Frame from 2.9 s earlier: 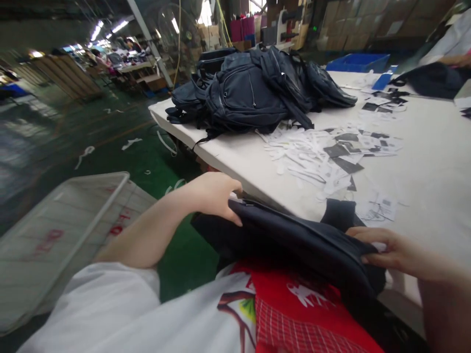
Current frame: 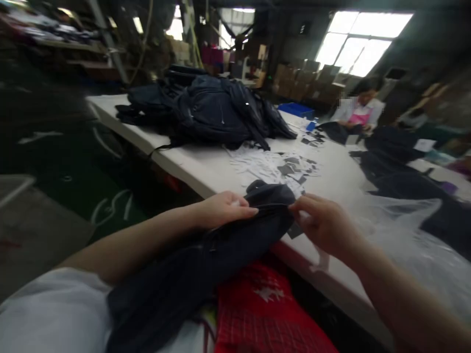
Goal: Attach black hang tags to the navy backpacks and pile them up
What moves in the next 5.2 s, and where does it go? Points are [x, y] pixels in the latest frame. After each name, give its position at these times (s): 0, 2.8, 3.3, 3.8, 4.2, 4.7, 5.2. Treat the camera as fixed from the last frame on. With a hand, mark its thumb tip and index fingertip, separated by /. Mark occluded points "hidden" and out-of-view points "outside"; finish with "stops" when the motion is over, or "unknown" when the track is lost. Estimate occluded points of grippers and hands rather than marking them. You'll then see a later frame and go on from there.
navy backpack: [202, 270] hidden [221, 243] [177, 259] [167, 232] [182, 230] [163, 236]
crumpled white paper wad: [235, 204] hidden [206, 252] [157, 222] [134, 204] [155, 198] [216, 219]

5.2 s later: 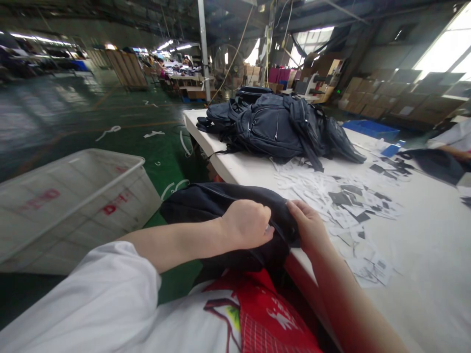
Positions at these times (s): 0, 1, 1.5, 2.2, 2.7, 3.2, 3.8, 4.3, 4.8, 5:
navy backpack: [224, 224] [250, 223] [269, 214] [266, 215] [269, 172] [291, 188] stops
black and white hang tag set: [368, 270] [368, 270] [368, 270] [368, 270] [368, 270] [368, 270] [400, 222] [385, 237] [352, 247] [344, 243]
crumpled white paper wad: [268, 228] [186, 202] [199, 207] [217, 238] [224, 176] [274, 212] [288, 241] [304, 250] [321, 259] [317, 259]
left hand: [272, 227]/[262, 221] [202, 185]/[195, 190] [209, 199]/[205, 193] [231, 223]/[227, 228] [235, 167]/[230, 166] [291, 217]/[290, 210] [297, 242]/[301, 242] [356, 247]/[341, 262] [332, 272]/[338, 259] [322, 267]/[331, 254]
right hand: [287, 202]/[286, 210] [311, 201]/[314, 206] [335, 203]/[332, 204] [335, 217]/[332, 222] [335, 209]/[329, 206] [367, 260]/[370, 262] [381, 254]/[380, 259] [396, 253]/[396, 258] [370, 268]/[366, 271] [329, 267]/[335, 259]

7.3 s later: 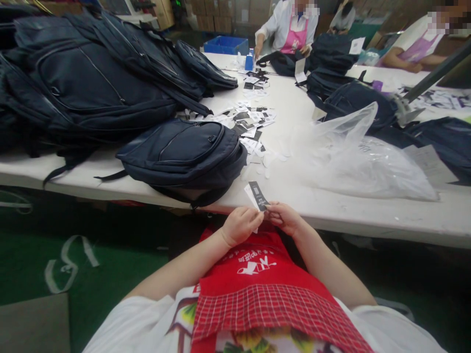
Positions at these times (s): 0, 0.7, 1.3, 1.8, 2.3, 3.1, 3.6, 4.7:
black and white hang tag set: [256, 197] [238, 222] [240, 222] [240, 224] [232, 226] [217, 188] [220, 181] [228, 183]
crumpled white paper wad: [255, 228] [227, 209] [222, 218] [226, 212] [216, 216] [196, 180] [206, 171] [223, 174]
left hand: [256, 219]/[262, 215] [235, 210]/[236, 209] [233, 223]/[236, 205] [231, 213]/[234, 204] [231, 216]/[232, 212] [218, 159]/[218, 168] [221, 157]/[222, 162] [236, 160]/[232, 165]
right hand: [265, 208]/[270, 212] [255, 216]/[250, 203] [240, 217]/[237, 210] [233, 218]/[234, 222] [239, 198]/[248, 207] [240, 163]/[241, 159] [233, 165]/[229, 159] [232, 167]/[234, 164]

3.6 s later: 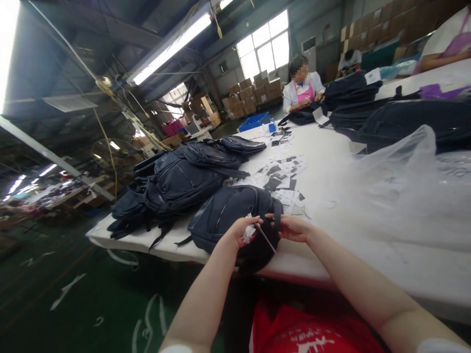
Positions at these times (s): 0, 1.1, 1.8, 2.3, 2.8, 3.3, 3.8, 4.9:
black and white hang tag set: [265, 238] [273, 239] [272, 242] [279, 246] [285, 244] [281, 236] [297, 248] [299, 250]
crumpled white paper wad: [249, 233] [265, 234] [258, 235] [263, 240] [269, 246] [272, 271] [271, 249] hidden
left hand: [260, 218]/[261, 222] [274, 218]/[271, 223] [275, 230]/[274, 228] [278, 230]/[274, 228] [274, 232]/[272, 229] [268, 269]/[270, 267] [270, 247]/[271, 245] unknown
right hand: [272, 223]/[268, 216] [272, 224]/[274, 221] [314, 224]/[319, 234] [284, 263]/[286, 263] [270, 254]/[270, 252] [270, 249]/[272, 251] [288, 261]/[287, 255] unknown

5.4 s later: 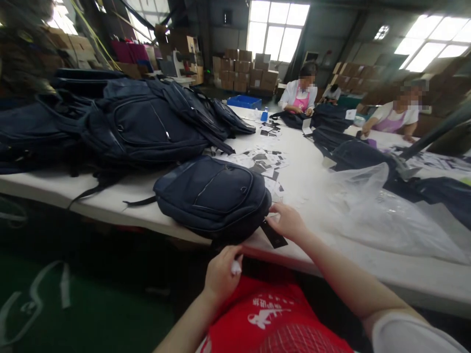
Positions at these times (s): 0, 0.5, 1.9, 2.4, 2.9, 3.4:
navy backpack: [212, 198] [212, 198] hidden [349, 107] [372, 147] [372, 147]
black and white hang tag set: [274, 232] hidden hidden [387, 127] hidden hidden
crumpled white paper wad: [235, 267] [249, 232] hidden hidden [209, 272] [225, 275]
left hand: [238, 258]/[242, 250] [248, 234]/[256, 216] unknown
right hand: [269, 218]/[269, 215] [254, 231]/[252, 231] unknown

